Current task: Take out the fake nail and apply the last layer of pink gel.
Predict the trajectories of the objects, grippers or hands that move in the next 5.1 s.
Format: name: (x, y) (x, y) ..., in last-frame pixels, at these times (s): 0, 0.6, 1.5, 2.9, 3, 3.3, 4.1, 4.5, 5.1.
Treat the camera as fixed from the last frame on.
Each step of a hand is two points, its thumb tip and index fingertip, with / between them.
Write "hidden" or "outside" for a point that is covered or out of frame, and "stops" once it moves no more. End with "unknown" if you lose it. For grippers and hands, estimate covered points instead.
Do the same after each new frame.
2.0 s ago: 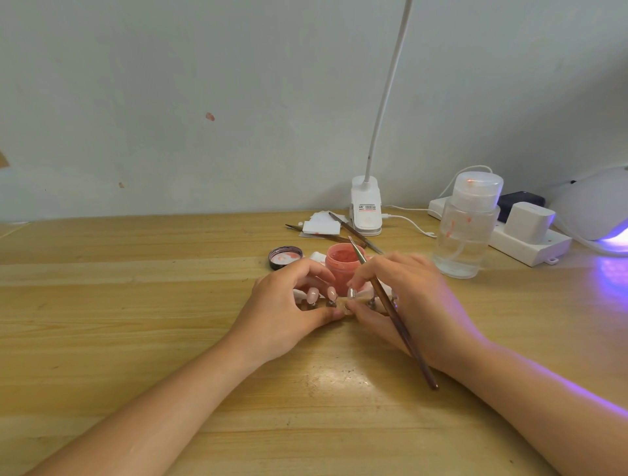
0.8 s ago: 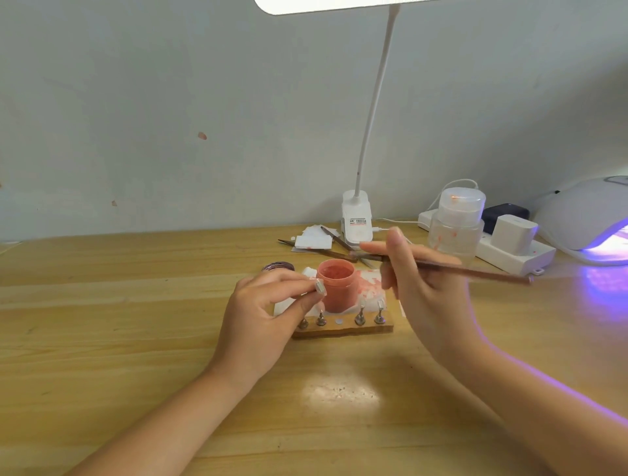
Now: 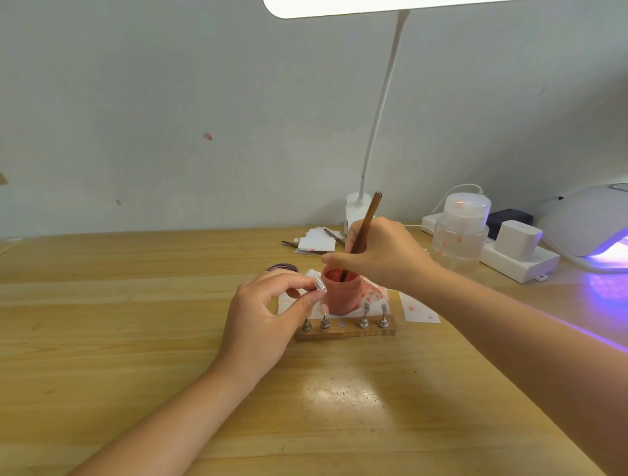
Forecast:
brown-handled nail brush: (360, 238) (406, 226) (430, 332) (414, 344) (413, 345) (412, 347) (410, 347) (424, 353) (424, 348)
right hand: (315, 252)/(348, 256) (366, 219)/(387, 240) (385, 282)/(365, 292) unknown

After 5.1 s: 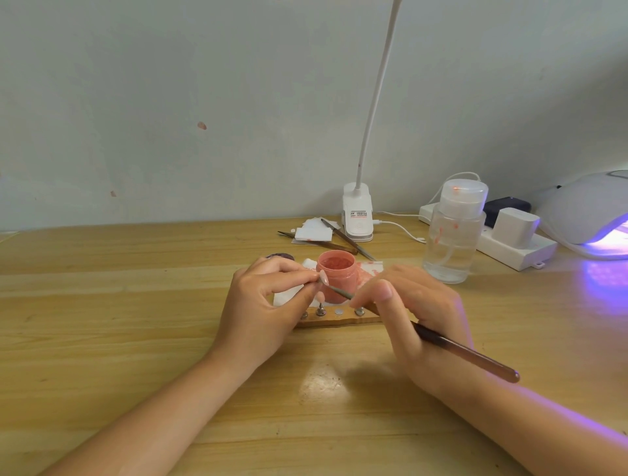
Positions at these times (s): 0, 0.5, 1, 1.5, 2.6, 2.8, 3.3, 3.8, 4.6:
brown-handled nail brush: (420, 331) (415, 328) (413, 322) (423, 324) (411, 319) (403, 329) (399, 326) (408, 330) (410, 329)
left hand: (320, 282)/(327, 268) (322, 280)/(327, 265) (325, 279)/(331, 271) (317, 280)/(318, 277) stops
right hand: (379, 270)/(349, 297) (381, 269)/(347, 298) (377, 270)/(347, 297) (389, 266)/(356, 291) (368, 274)/(363, 269) (355, 287)/(342, 298) (358, 279)/(336, 302) (369, 275)/(343, 303) (371, 274)/(343, 307)

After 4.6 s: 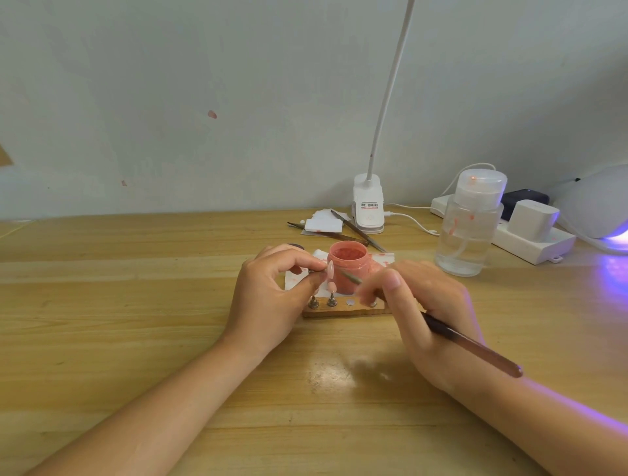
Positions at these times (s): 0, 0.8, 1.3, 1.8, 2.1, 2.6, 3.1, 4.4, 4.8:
brown-handled nail brush: (427, 320) (428, 324) (431, 328) (419, 317) (424, 325) (427, 328) (395, 303) (395, 313) (404, 307)
fake nail on metal holder: (330, 270) (330, 268) (328, 265) (326, 265) (325, 265) (328, 265) (340, 275) (351, 294) (351, 292)
left hand: (325, 272)/(331, 268) (324, 273)/(331, 267) (326, 270)/(331, 266) (326, 269)/(333, 258) (326, 266)/(337, 256) (325, 267)/(337, 259) (345, 278)/(355, 261) (352, 310)/(331, 275) (350, 310)/(331, 274)
right hand: (387, 263)/(357, 297) (384, 268)/(355, 297) (392, 268)/(357, 313) (380, 267)/(349, 284) (382, 268)/(349, 296) (376, 270)/(353, 306) (334, 300)/(346, 263) (347, 298)/(353, 287) (349, 299)/(360, 275)

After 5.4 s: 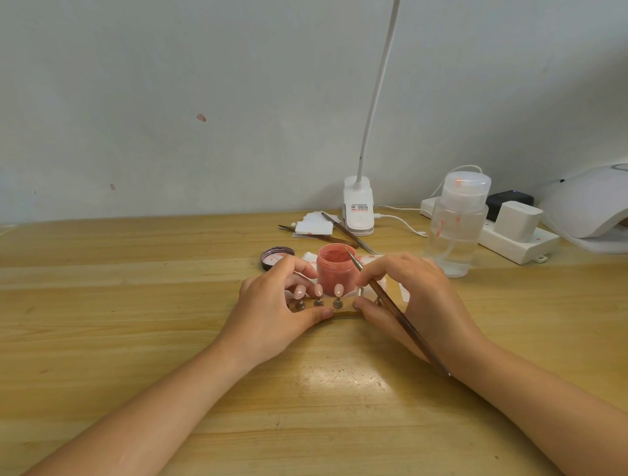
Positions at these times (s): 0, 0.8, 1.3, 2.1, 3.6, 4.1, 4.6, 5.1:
brown-handled nail brush: (398, 313) (388, 320) (381, 319) (414, 201) (423, 189) (422, 314) (426, 321) (420, 317)
fake nail on metal holder: (358, 295) (355, 297) (338, 288) (319, 270) (315, 266) (317, 270) (318, 274) (319, 275)
left hand: (336, 314)/(320, 280) (339, 312)/(322, 273) (347, 296)/(333, 287) (326, 277)/(328, 268) (313, 275)/(321, 265) (315, 276)/(322, 259) (318, 274)/(324, 260) (320, 274)/(328, 266)
right hand: (351, 302)/(352, 286) (346, 303)/(345, 288) (327, 300)/(337, 276) (366, 185)/(367, 211) (380, 178)/(394, 204) (363, 268)/(353, 286) (379, 264)/(341, 304) (381, 264)/(345, 298)

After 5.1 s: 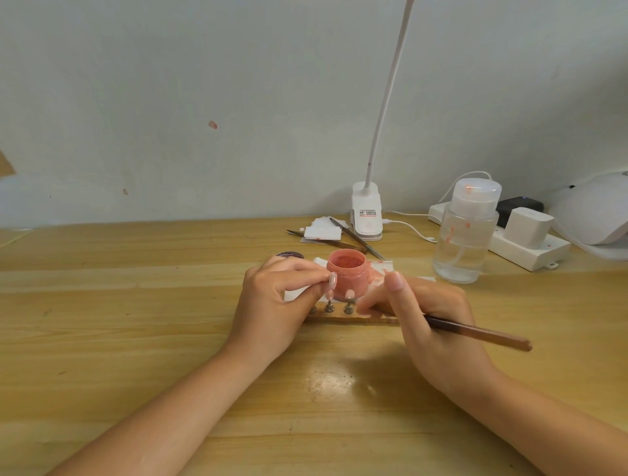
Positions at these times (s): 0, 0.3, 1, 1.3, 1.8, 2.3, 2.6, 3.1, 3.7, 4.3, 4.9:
brown-handled nail brush: (434, 323) (439, 321) (428, 317) (423, 316) (433, 316) (440, 320) (444, 318) (432, 311) (431, 318) (424, 321) (419, 317)
right hand: (395, 270)/(357, 303) (399, 269)/(358, 304) (381, 268)/(352, 294) (379, 268)/(349, 293) (389, 263)/(357, 293) (393, 266)/(362, 306) (398, 262)/(361, 298) (391, 263)/(354, 299) (390, 261)/(359, 292) (382, 266)/(351, 294) (371, 267)/(347, 295)

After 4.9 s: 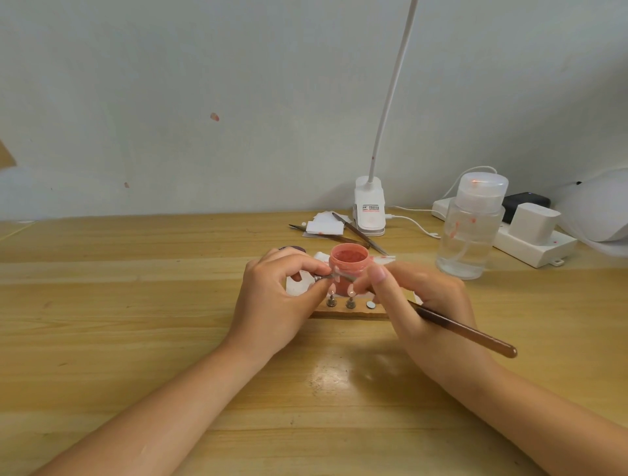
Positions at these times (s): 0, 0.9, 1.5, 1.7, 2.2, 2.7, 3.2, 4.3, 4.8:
brown-handled nail brush: (423, 311) (438, 310) (438, 306) (444, 307) (449, 305) (446, 310) (444, 310) (402, 295) (411, 291)
fake nail on metal holder: (336, 274) (336, 274) (336, 276) (336, 276) (332, 270) (336, 271) (339, 274) (352, 286) (357, 281)
left hand: (334, 279)/(336, 272) (336, 279)/(338, 272) (340, 279)/(342, 270) (341, 276)/(341, 267) (337, 276)/(340, 266) (337, 276)/(344, 259) (335, 278)/(346, 269) (351, 295)/(360, 288) (367, 297)/(362, 268)
right hand: (374, 261)/(349, 289) (388, 256)/(357, 297) (393, 253)/(358, 292) (387, 251)/(362, 298) (409, 249)/(367, 284) (403, 255)/(362, 295) (396, 255)/(362, 299) (340, 297)/(354, 280) (347, 287)/(367, 270)

